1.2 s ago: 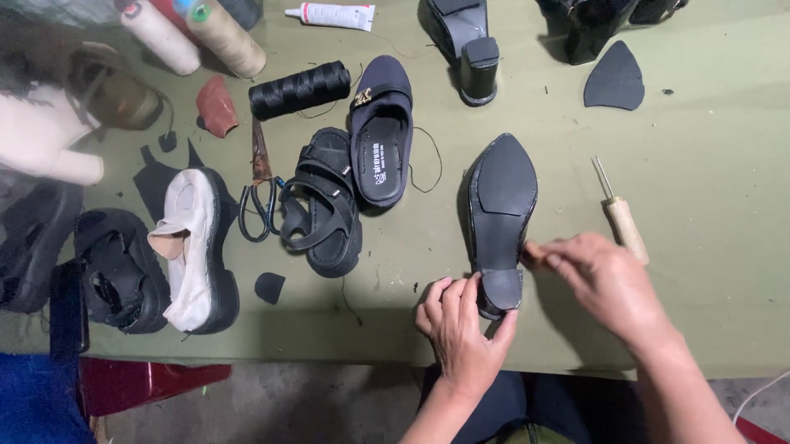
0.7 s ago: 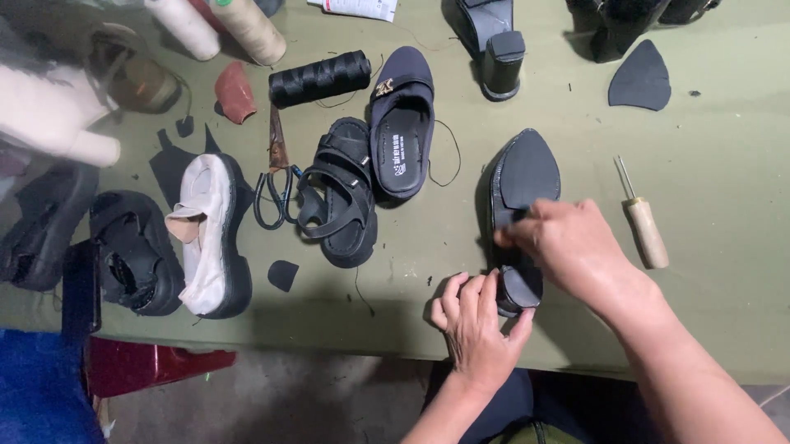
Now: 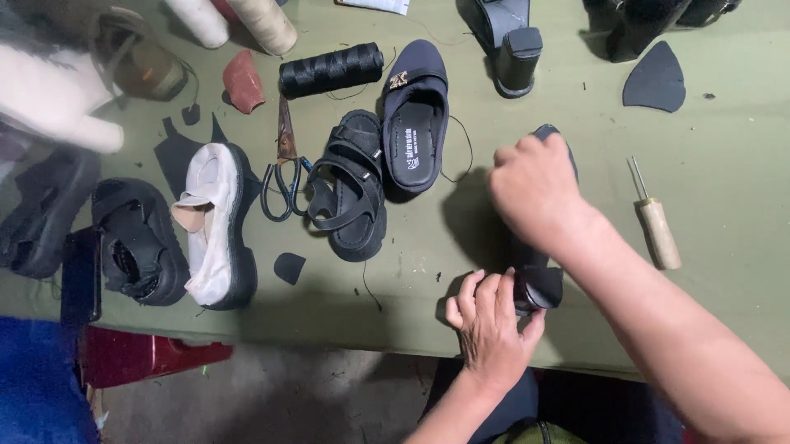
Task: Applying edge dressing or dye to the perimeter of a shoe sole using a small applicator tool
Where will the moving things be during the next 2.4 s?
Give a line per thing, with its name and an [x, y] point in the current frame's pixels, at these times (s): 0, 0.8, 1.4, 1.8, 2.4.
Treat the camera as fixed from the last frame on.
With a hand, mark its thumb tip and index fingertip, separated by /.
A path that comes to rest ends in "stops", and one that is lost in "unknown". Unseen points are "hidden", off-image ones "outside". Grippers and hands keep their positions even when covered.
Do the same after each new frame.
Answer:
small brown applicator: [512, 209] [503, 176] [575, 149] [581, 192] [567, 251]
black pointed block-heel shoe: [531, 244] [531, 224] [542, 215] stops
right hand: [514, 189]/[509, 193] [513, 180]/[522, 191] [590, 158]/[572, 154] [591, 196]/[571, 190] [575, 254]/[561, 246]

